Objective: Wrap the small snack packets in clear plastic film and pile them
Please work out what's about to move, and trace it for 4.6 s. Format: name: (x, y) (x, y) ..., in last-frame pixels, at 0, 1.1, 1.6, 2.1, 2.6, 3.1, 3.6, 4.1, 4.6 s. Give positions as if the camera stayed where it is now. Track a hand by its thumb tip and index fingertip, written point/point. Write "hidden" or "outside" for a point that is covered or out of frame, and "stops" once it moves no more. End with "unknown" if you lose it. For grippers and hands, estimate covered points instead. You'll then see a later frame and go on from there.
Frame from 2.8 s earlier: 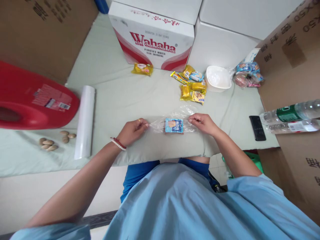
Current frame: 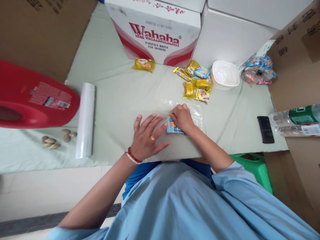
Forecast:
clear plastic film sheet: (180, 119) (181, 121) (177, 123) (177, 124) (175, 127) (172, 127) (175, 127) (176, 125) (171, 123)
left hand: (168, 139)/(164, 124) (166, 142)/(173, 139) (172, 128)/(177, 124) (175, 130)/(176, 131) (154, 127)/(156, 121) (147, 121)/(146, 125) (164, 135)/(169, 121) (173, 131)/(177, 125) (170, 121)/(170, 120)
right hand: (171, 114)/(172, 116) (169, 130)/(164, 124) (176, 110)/(176, 96) (176, 123)/(172, 123) (174, 135)/(164, 130) (174, 135)/(165, 130) (173, 136)/(168, 121) (177, 131)/(177, 119) (177, 132)/(178, 115)

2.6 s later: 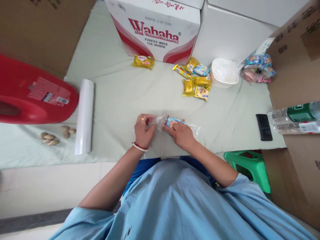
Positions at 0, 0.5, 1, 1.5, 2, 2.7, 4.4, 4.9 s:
blue cracker packet: (174, 123) (174, 123) (172, 125) (174, 122) (168, 119) (175, 115) hidden (258, 58)
clear plastic film sheet: (174, 124) (171, 124) (174, 124) (174, 122) (169, 119) (175, 116) hidden (258, 58)
left hand: (153, 124)/(154, 117) (145, 118)/(144, 121) (163, 132)/(167, 118) (171, 128)/(176, 121) (169, 118)/(169, 117) (181, 123)/(176, 117) unknown
right hand: (172, 132)/(162, 126) (173, 131)/(164, 127) (171, 133)/(166, 118) (176, 128)/(175, 116) (176, 128)/(177, 112) (182, 126)/(173, 119) unknown

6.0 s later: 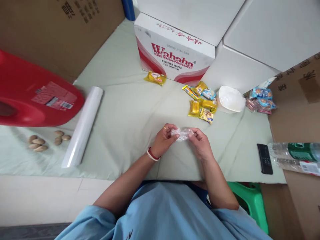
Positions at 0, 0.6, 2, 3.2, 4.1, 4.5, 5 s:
clear plastic film sheet: (182, 135) (181, 137) (178, 140) (176, 143) (182, 153) (188, 151) (191, 148)
left hand: (181, 135)/(175, 130) (174, 134)/(171, 135) (172, 133)/(172, 136) (163, 134)/(162, 136) (153, 138)/(155, 128) (180, 132)/(179, 135) (191, 132)/(184, 117)
right hand: (190, 133)/(189, 132) (191, 136)/(192, 132) (196, 141)/(198, 134) (182, 143)/(176, 136) (229, 157)/(215, 160) (205, 149)/(206, 146) (209, 144)/(207, 142)

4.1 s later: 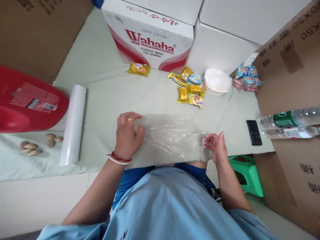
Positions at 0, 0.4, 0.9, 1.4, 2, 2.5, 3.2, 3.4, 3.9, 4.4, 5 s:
clear plastic film sheet: (174, 136) (181, 134) (180, 130) (171, 130) (160, 127) (165, 128) (160, 130) (163, 132) (174, 127) (167, 126) (167, 129)
left hand: (143, 126)/(144, 117) (171, 119)/(170, 122) (180, 116)/(172, 103) (162, 113)/(161, 117) (145, 108)/(148, 116) (139, 111)/(143, 118) (132, 130)/(118, 126) (143, 125)/(143, 120) (162, 121)/(162, 110) (156, 127)/(151, 114) (153, 127)/(149, 114)
right hand: (218, 133)/(206, 138) (196, 130)/(198, 128) (196, 122)/(195, 122) (190, 123)/(188, 119) (176, 137)/(176, 127) (193, 131)/(197, 131) (194, 128)/(187, 126) (185, 131)/(185, 131) (197, 119)/(199, 119) (177, 123)/(178, 114) (196, 81)/(197, 76)

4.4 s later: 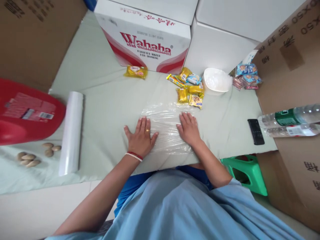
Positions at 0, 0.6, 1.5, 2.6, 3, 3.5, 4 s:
light blue and white snack packet: (194, 79) (191, 77) (167, 126) stops
blue cracker packet: hidden hidden (178, 77) (184, 81) (166, 124) (169, 123) (169, 126)
right hand: (177, 125)/(178, 116) (195, 81)/(195, 76) (169, 119)/(167, 108) (186, 76)/(184, 81) (160, 121)/(158, 119) (169, 132)/(164, 121) (168, 133)/(162, 121)

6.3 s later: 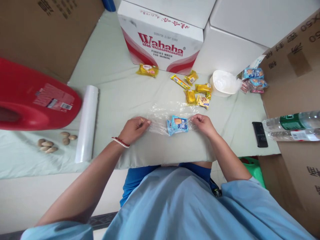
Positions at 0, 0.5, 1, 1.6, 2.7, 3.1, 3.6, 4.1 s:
clear plastic film sheet: (169, 121) (168, 120) (170, 119) (172, 120) (178, 124) (174, 121) (177, 120) (172, 119)
blue cracker packet: (179, 123) (183, 120) (182, 123) (177, 128) (178, 131) (177, 128) (180, 127) (177, 123)
right hand: (191, 119)/(192, 122) (183, 116)/(183, 116) (180, 116)/(181, 119) (171, 121)/(170, 122) (182, 125)/(180, 126) (181, 123)/(180, 125) (186, 112)/(188, 112) (179, 135)/(171, 123)

